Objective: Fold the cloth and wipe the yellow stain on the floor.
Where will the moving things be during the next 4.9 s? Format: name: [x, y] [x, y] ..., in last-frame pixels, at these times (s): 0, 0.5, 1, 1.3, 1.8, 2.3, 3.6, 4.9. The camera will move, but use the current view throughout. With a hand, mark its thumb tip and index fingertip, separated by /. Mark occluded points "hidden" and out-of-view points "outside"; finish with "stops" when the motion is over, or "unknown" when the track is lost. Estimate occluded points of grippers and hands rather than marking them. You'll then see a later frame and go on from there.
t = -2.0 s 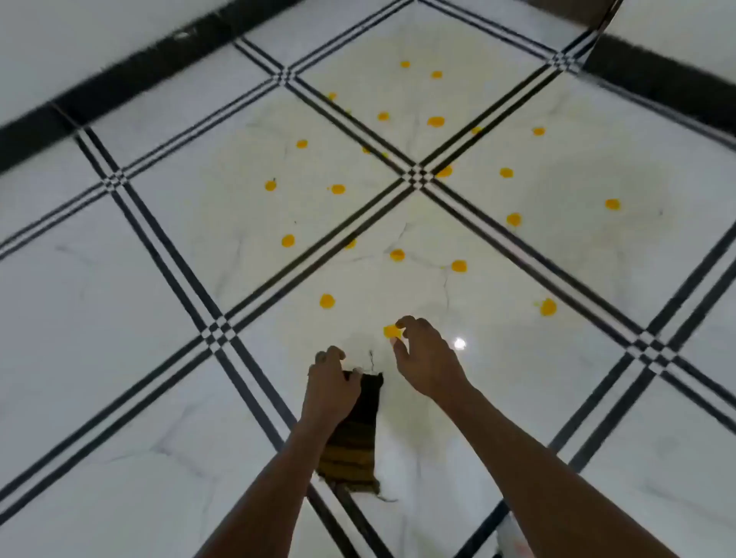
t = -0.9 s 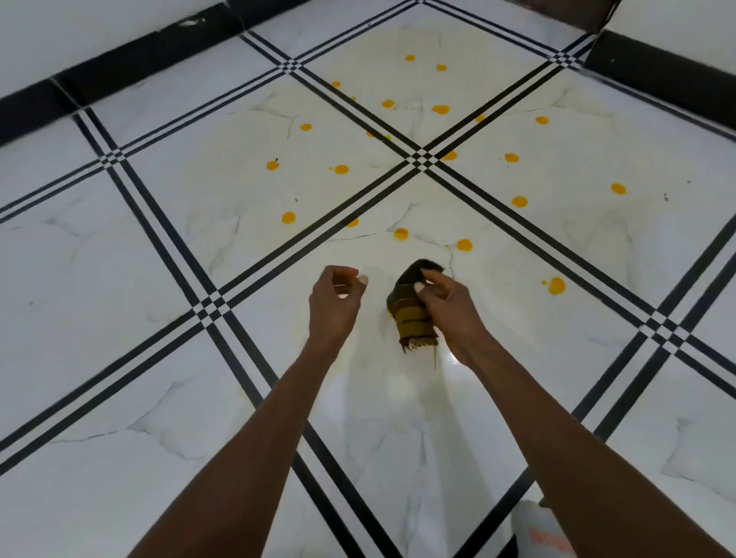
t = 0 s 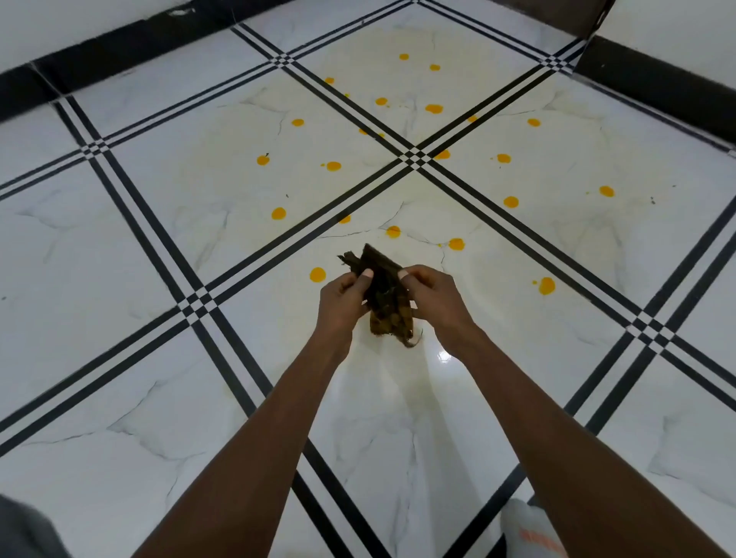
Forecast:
dark green and yellow plaid cloth: [385, 296] [465, 240] [397, 317] [410, 311] [403, 283] [346, 256] [376, 223] [452, 278]
left hand: [366, 274]/[375, 274] [336, 284]/[340, 280] [311, 300]/[313, 298] [294, 305]/[296, 302] [281, 278]/[278, 265] [285, 278]/[278, 258] [281, 281]/[272, 260] [325, 270]/[316, 250]
right hand: [401, 274]/[391, 283] [478, 202]/[465, 210] [398, 300]/[400, 288] [385, 320]/[386, 294] [380, 293]/[376, 263] [325, 268]/[318, 240] [354, 225]/[358, 202] [433, 289]/[423, 259]

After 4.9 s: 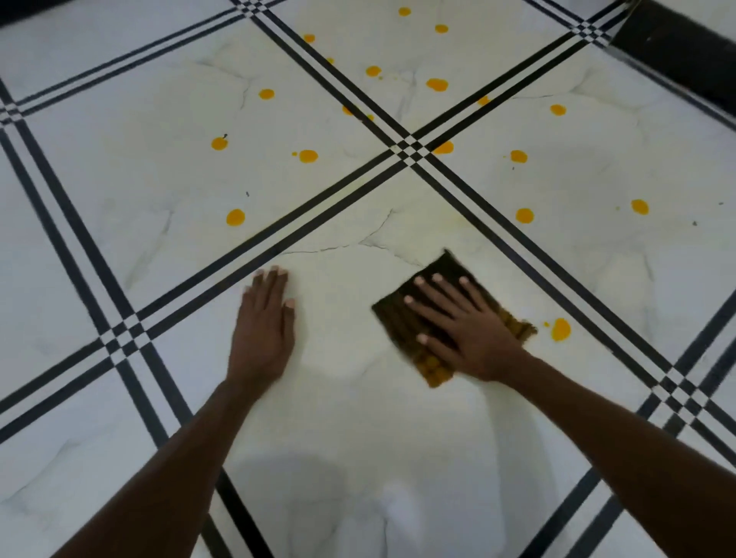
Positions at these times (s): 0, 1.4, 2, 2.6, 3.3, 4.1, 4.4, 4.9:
dark green and yellow plaid cloth: [446, 319] [462, 299] [464, 297] [447, 281] [510, 161] [518, 276] [472, 222] [544, 240]
left hand: [287, 302]/[278, 272] [385, 277]/[383, 247] [383, 276]/[381, 249] [433, 265]/[419, 260] [474, 164]/[476, 145] [401, 261]/[401, 233] [401, 259]/[400, 225] [410, 246]/[397, 228]
right hand: [422, 331]/[412, 290] [437, 315]/[425, 280] [431, 315]/[419, 284] [461, 272]/[456, 241] [549, 182]/[553, 172] [493, 270]/[501, 243] [449, 217]/[456, 194] [519, 227]/[519, 207]

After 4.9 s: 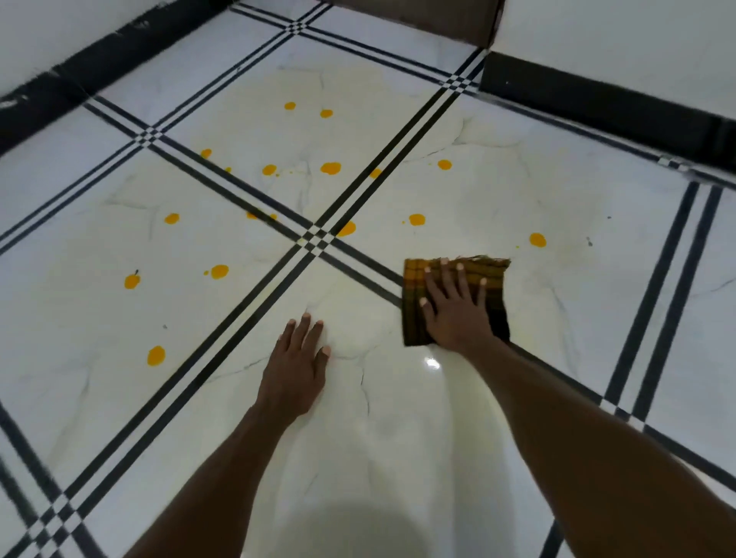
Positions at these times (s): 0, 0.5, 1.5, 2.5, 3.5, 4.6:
dark green and yellow plaid cloth: [454, 301] [425, 275] [394, 193] [519, 247] [479, 221] [362, 203]
left hand: [323, 348]/[315, 324] [334, 279]/[327, 260] [315, 254]/[304, 231] [350, 243]/[344, 225] [396, 230]/[386, 204] [317, 240]/[305, 227]
right hand: [424, 298]/[427, 271] [399, 273]/[401, 245] [366, 192]/[372, 174] [493, 238]/[503, 219] [461, 229]/[451, 205] [339, 205]/[336, 187]

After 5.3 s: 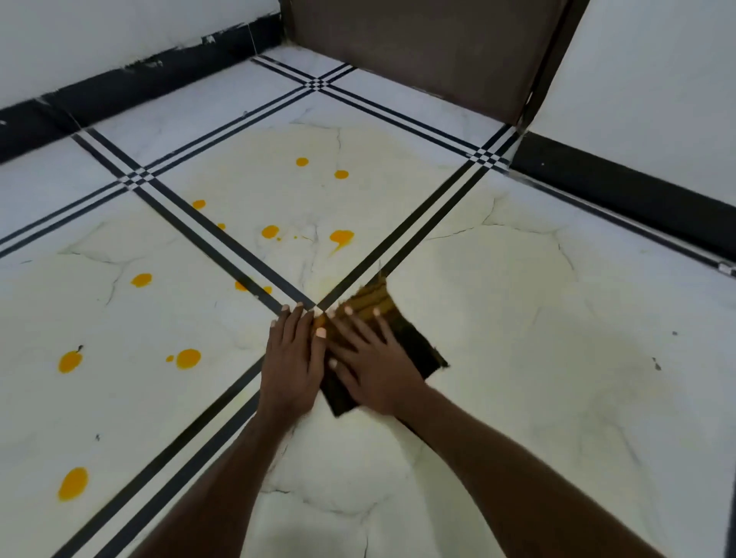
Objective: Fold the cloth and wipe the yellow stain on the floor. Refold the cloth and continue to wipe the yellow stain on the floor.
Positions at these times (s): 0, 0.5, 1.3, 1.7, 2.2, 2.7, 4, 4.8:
dark green and yellow plaid cloth: [374, 345] [444, 363] [481, 279] [437, 240] [452, 315] [447, 286] [430, 331] [443, 295]
left hand: [317, 331]/[311, 311] [400, 357]/[384, 344] [502, 226]/[496, 215] [421, 192]/[411, 182] [449, 278]/[430, 275] [423, 250]/[416, 254] [356, 255]/[360, 287] [401, 250]/[384, 254]
right hand: [336, 360]/[323, 335] [416, 347]/[410, 320] [518, 299]/[464, 311] [505, 270]/[484, 266] [467, 278]/[453, 273] [477, 289]/[465, 283] [445, 257]/[430, 263] [483, 277]/[491, 284]

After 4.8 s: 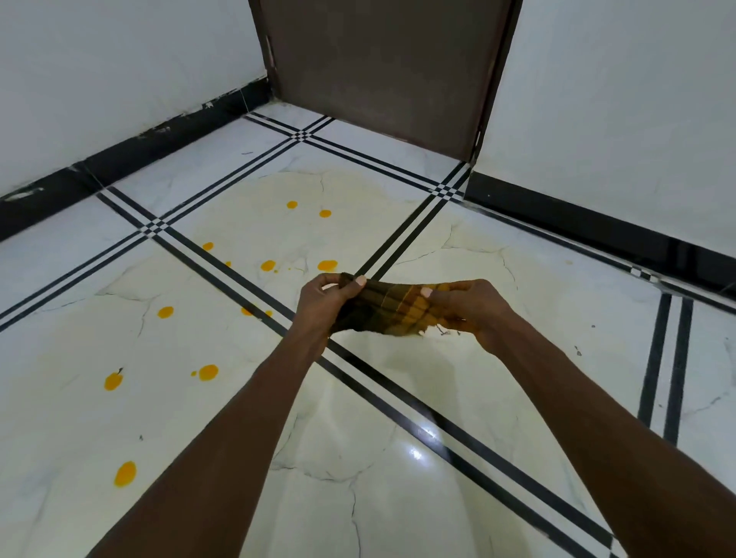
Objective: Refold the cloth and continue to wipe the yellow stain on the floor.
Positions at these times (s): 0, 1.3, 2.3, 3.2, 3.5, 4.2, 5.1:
dark green and yellow plaid cloth: [397, 307] [380, 307] hidden outside [40, 404] [132, 472] [155, 442]
left hand: [363, 278]/[354, 280] [351, 261]/[354, 279] unknown
right hand: [422, 292]/[433, 297] [417, 279]/[400, 283] unknown

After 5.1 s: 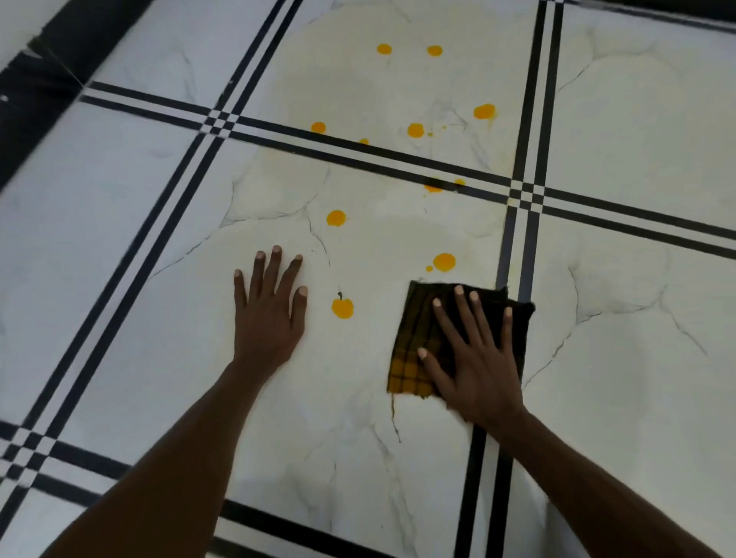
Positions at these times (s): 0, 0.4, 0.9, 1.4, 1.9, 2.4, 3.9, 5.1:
dark green and yellow plaid cloth: [458, 343] [373, 294] [346, 295] [362, 321] [343, 215] [333, 276] [332, 370] [368, 208]
left hand: [297, 290]/[293, 258] [292, 286]/[291, 251] [278, 280]/[271, 251] [282, 281]/[278, 253] [291, 281]/[277, 251] [275, 274]/[261, 249] [265, 285]/[258, 257] [301, 255]/[291, 225]
right hand: [425, 351]/[441, 302] [346, 302]/[351, 259] [318, 304]/[315, 264] [336, 335]/[330, 293] [316, 217]/[317, 189] [305, 295]/[288, 263] [301, 391]/[286, 352] [343, 212]/[335, 188]

